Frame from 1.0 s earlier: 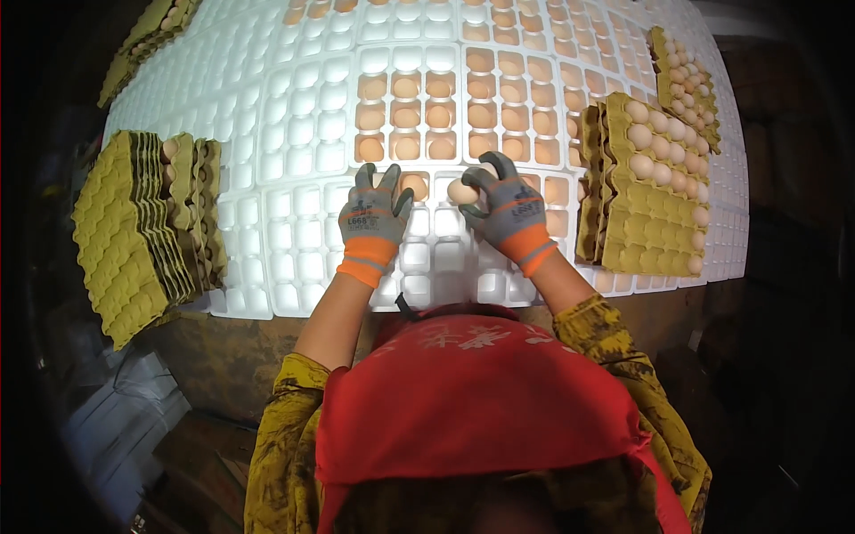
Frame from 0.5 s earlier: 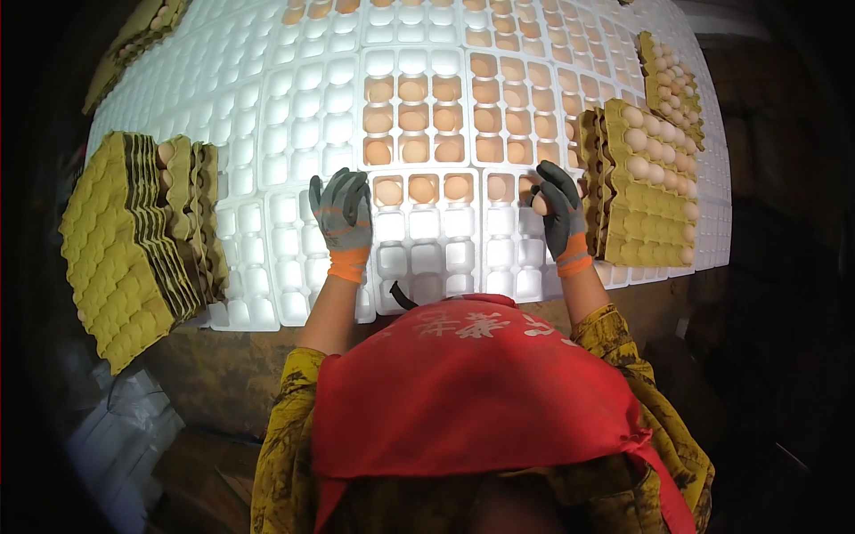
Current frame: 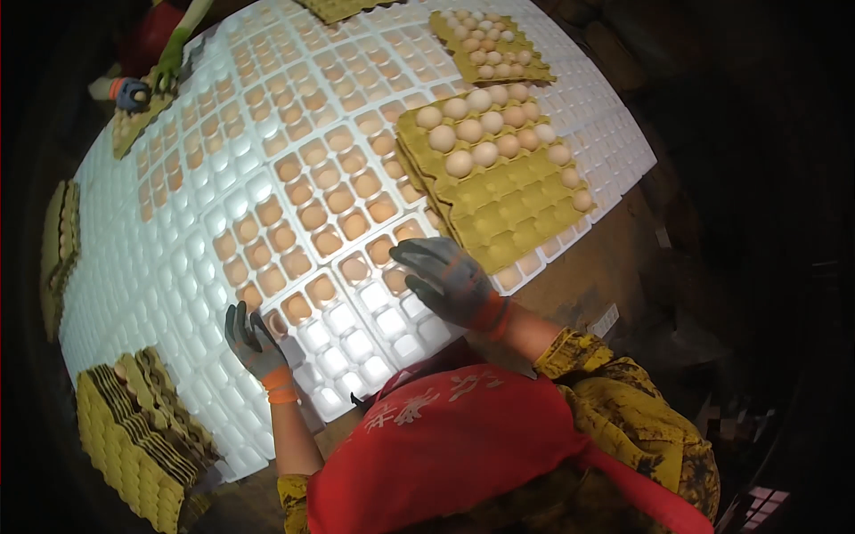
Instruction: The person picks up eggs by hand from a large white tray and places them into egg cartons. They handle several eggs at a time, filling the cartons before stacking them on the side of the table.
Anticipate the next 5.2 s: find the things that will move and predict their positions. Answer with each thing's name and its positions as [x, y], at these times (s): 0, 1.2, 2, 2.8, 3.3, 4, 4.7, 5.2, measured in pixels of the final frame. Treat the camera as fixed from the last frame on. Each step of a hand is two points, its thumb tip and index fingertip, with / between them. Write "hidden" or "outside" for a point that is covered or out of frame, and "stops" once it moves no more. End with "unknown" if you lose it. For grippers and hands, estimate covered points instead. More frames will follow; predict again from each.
handful of pale eggs: hidden [469, 158] [477, 157] [310, 334] hidden hidden hidden hidden
handful of three brown eggs: [570, 178] [579, 175] [596, 174] [345, 317] [439, 290] hidden hidden hidden
handful of three brown eggs: hidden hidden hidden hidden hidden hidden [485, 113] [469, 85]
handful of brown and white eggs: hidden hidden hidden hidden hidden [552, 133] [573, 116] [568, 86]
left hand: [258, 317]/[247, 302] [477, 172]/[472, 150] [479, 140]/[477, 148] [328, 348]/[300, 332] [275, 360]/[264, 345] [409, 246]/[403, 220] [512, 118]/[504, 108] [490, 78]/[475, 62]
right hand: [420, 277]/[406, 248] [582, 185]/[574, 160] [595, 183]/[576, 163] [364, 323]/[344, 301] [436, 295]/[425, 271] [524, 261]/[503, 238] [559, 116]/[558, 98] [560, 99]/[553, 71]

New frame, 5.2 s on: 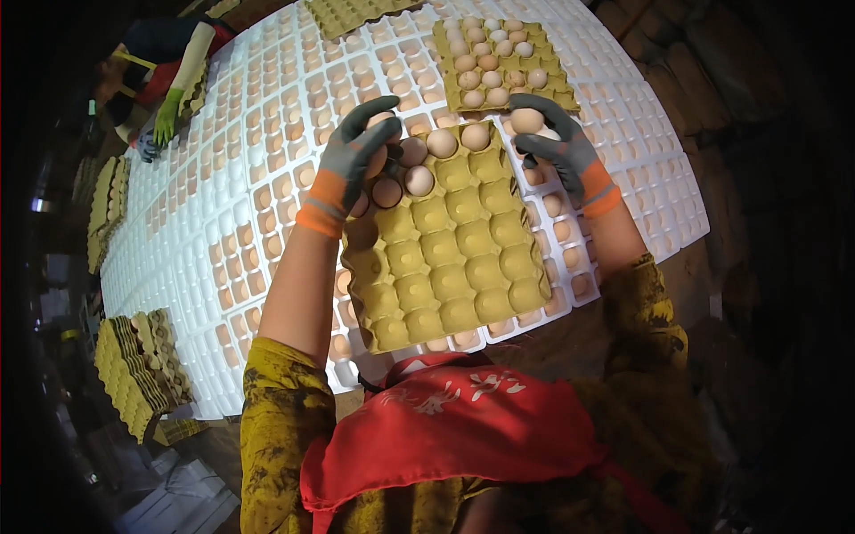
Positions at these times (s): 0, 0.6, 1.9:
handful of three brown eggs: [378, 140] [331, 214] [255, 395]
handful of brown and white eggs: [533, 128] [471, 212] [286, 373]
left hand: [399, 130]/[400, 104] [304, 180]/[361, 180] [240, 393]/[253, 373]
right hand: [521, 146]/[515, 105] [487, 193]/[455, 175] [297, 367]/[292, 350]

